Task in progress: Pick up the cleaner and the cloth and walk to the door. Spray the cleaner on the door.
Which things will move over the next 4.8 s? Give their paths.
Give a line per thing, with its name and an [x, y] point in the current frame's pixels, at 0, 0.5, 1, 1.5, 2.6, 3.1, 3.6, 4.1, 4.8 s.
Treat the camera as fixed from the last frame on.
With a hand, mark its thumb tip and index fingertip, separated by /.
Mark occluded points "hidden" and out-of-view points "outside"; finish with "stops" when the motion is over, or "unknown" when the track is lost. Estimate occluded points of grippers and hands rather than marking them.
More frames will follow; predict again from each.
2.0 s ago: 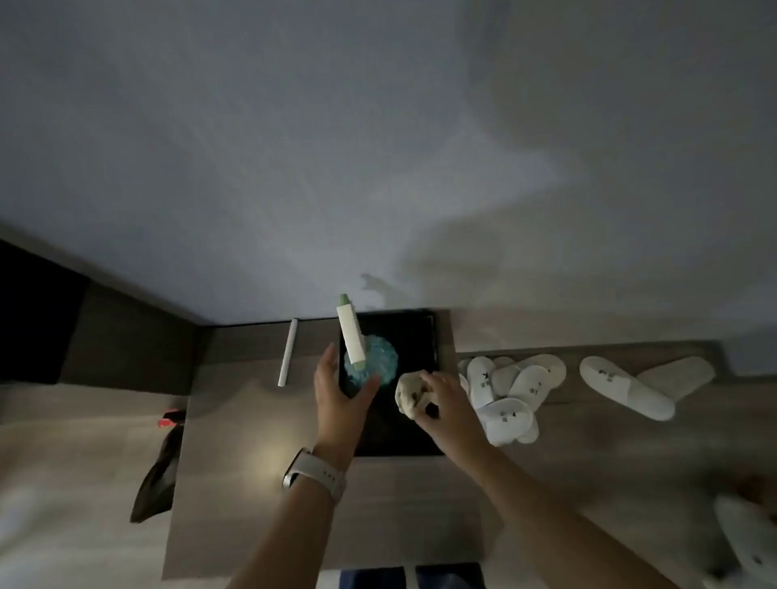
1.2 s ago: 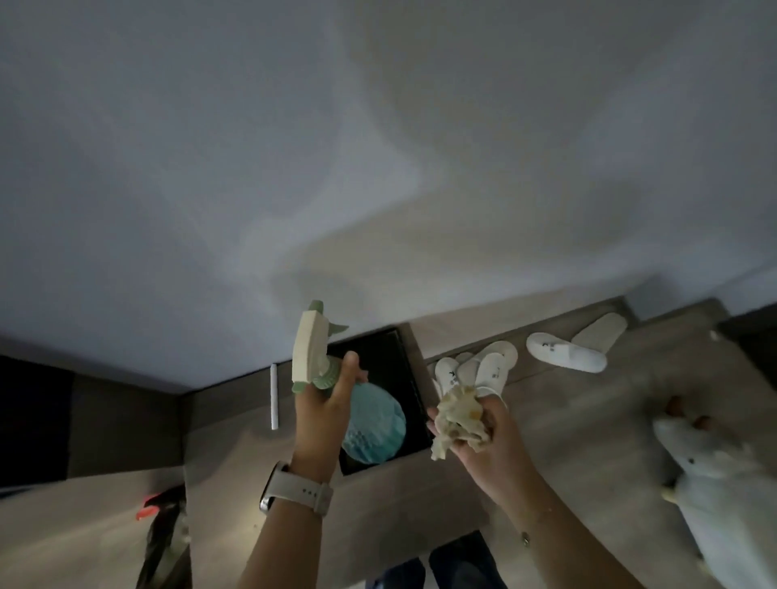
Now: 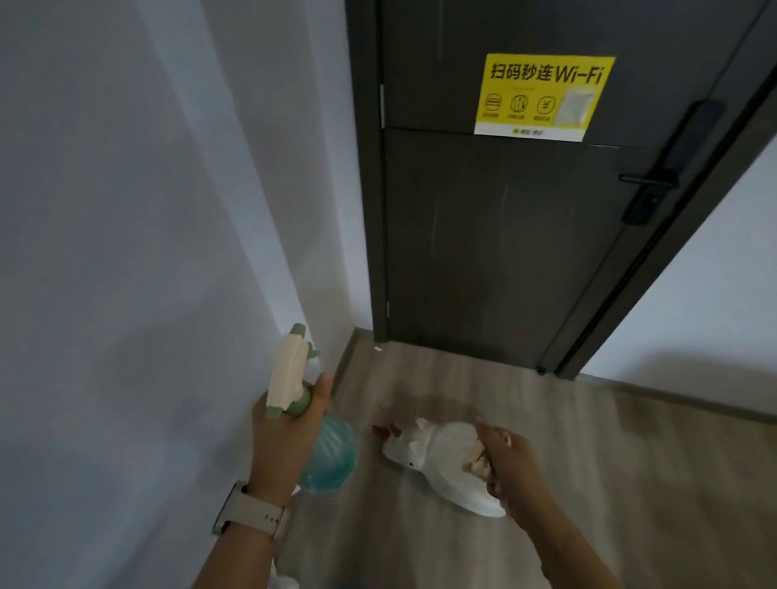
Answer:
teal spray bottle with white trigger head: [314, 427] [357, 215] [379, 124] [412, 21] outside outside [413, 23] [415, 62] outside
crumpled off-white cloth: [482, 461] [460, 274] [460, 186] [471, 98] outside outside [492, 7] [495, 23] [607, 1]
left hand: [328, 381]/[322, 388] [369, 181]/[364, 181] [393, 94]/[390, 90] outside outside outside outside [429, 5]/[424, 6] outside
right hand: [475, 422]/[471, 451] [462, 259]/[456, 269] [460, 173]/[456, 182] [450, 88]/[457, 95] outside outside outside outside/[486, 9] outside

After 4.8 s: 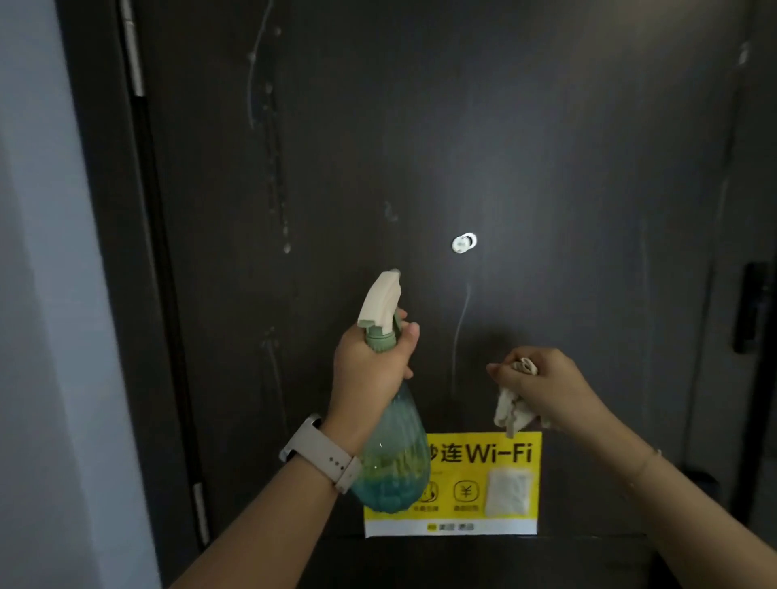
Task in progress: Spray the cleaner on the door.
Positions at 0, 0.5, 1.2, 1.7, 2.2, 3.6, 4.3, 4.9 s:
teal spray bottle with white trigger head: [388, 410] [418, 419] [433, 173] [441, 215] [536, 200] [613, 263] [619, 361] [590, 425]
crumpled off-white cloth: [516, 402] [539, 391] [566, 260] [606, 257] [732, 191] [714, 219] [707, 237] [675, 297]
left hand: [411, 324]/[407, 319] [437, 336]/[432, 343] [469, 60]/[462, 71] [475, 114]/[472, 123] [584, 96]/[571, 105] [655, 161]/[645, 161] [637, 280]/[632, 280] [601, 341]/[602, 328]
right hand: [488, 365]/[504, 384] [511, 352]/[525, 369] [540, 221]/[554, 239] [578, 239]/[600, 218] [723, 175]/[725, 120] [704, 194]/[711, 143] [700, 211]/[705, 165] [659, 275]/[656, 251]

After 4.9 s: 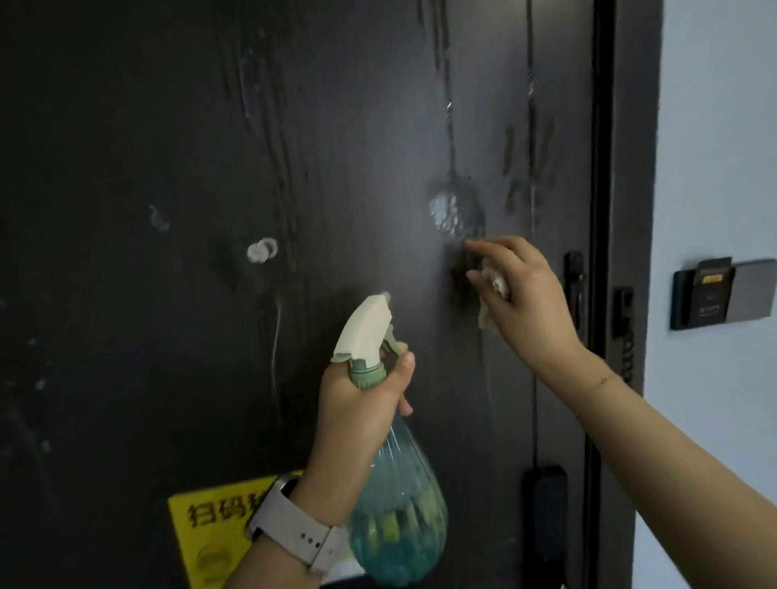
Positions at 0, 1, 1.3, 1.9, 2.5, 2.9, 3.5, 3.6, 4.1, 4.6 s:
teal spray bottle with white trigger head: [391, 459] outside outside outside outside outside outside outside outside outside
crumpled off-white cloth: [492, 294] [276, 587] outside outside outside outside outside outside hidden hidden
left hand: [408, 354]/[406, 340] outside outside outside outside outside outside outside outside outside
right hand: [474, 272]/[471, 246] outside outside outside outside/[313, 559] [367, 588]/[318, 555] outside/[317, 565] outside outside outside

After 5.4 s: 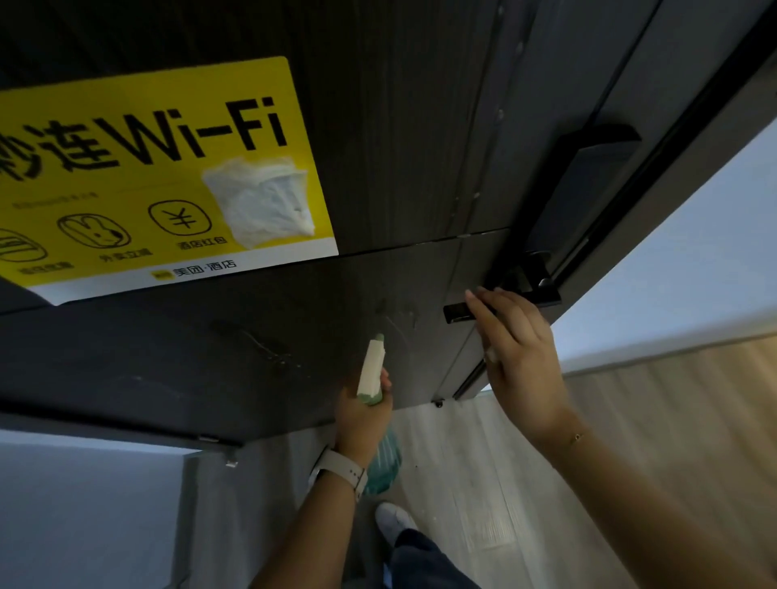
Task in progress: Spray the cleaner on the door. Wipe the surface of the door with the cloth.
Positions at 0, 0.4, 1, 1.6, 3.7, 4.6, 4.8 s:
teal spray bottle with white trigger head: [380, 435] [383, 446] [379, 471] [265, 492] [33, 553] hidden hidden
crumpled off-white cloth: hidden hidden hidden [353, 466] [156, 478] hidden hidden
left hand: [390, 389]/[389, 377] [397, 403]/[391, 383] [393, 432]/[392, 404] [277, 466]/[264, 471] [33, 556]/[31, 541] unknown
right hand: [496, 336]/[478, 292] [488, 336]/[476, 292] [487, 335]/[477, 291] [341, 441]/[325, 422] [155, 481]/[163, 462] unknown

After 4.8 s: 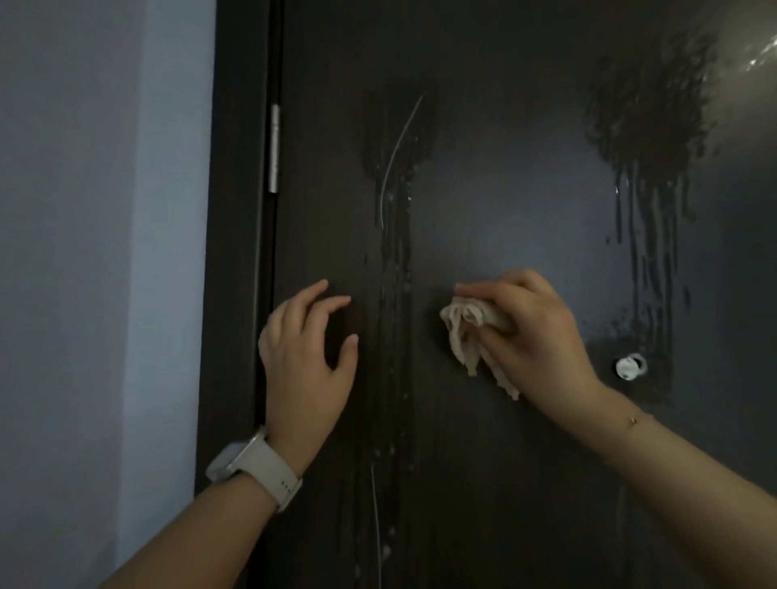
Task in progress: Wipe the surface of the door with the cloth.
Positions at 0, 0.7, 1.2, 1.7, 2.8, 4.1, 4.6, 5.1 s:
crumpled off-white cloth: [474, 338] [391, 288] [369, 281] [375, 240] [438, 106] [445, 116] [453, 46] [450, 18]
left hand: [355, 339]/[347, 301] [310, 258]/[309, 217] [311, 260]/[310, 214] [309, 264]/[308, 219] [304, 266]/[307, 222] [286, 118]/[259, 64] [281, 124]/[251, 63] [280, 131]/[254, 66]
right hand: [475, 323]/[462, 284] [387, 286]/[390, 256] [355, 265]/[372, 255] [361, 223]/[378, 215] [442, 81]/[445, 81] [444, 102]/[441, 90] [462, 56]/[452, 30] [459, 38]/[448, 4]

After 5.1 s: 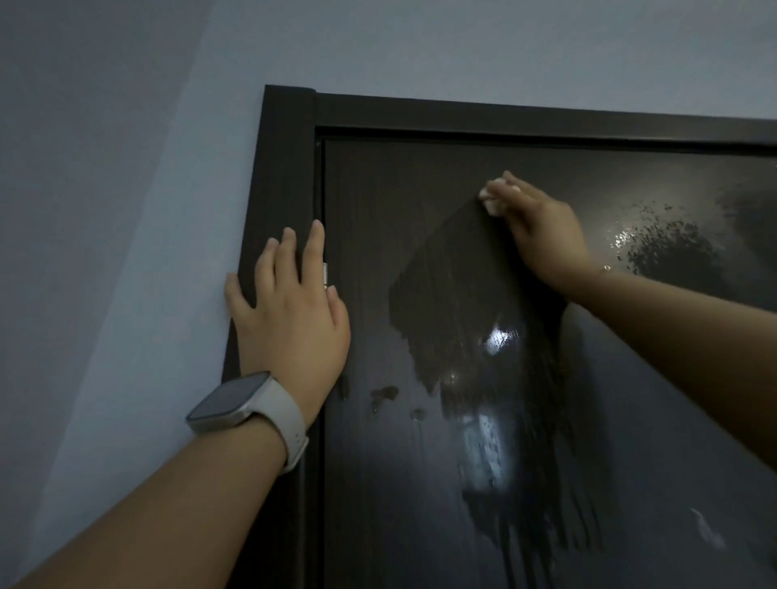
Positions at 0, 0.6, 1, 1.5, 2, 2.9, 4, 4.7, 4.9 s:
crumpled off-white cloth: [493, 198] [510, 169] [348, 161] [505, 155] [345, 168] [354, 262] outside outside outside
left hand: [327, 290]/[310, 222] [326, 291]/[300, 243] [326, 294]/[299, 246] [322, 289]/[299, 246] [324, 290]/[300, 244] [319, 319]/[296, 268] [301, 443]/[286, 379] [304, 541]/[287, 455] outside/[327, 495]
right hand: [505, 213]/[489, 188] [531, 192]/[510, 159] [373, 181]/[343, 146] [521, 181]/[506, 146] [347, 183]/[335, 166] [360, 280]/[343, 263] outside outside outside

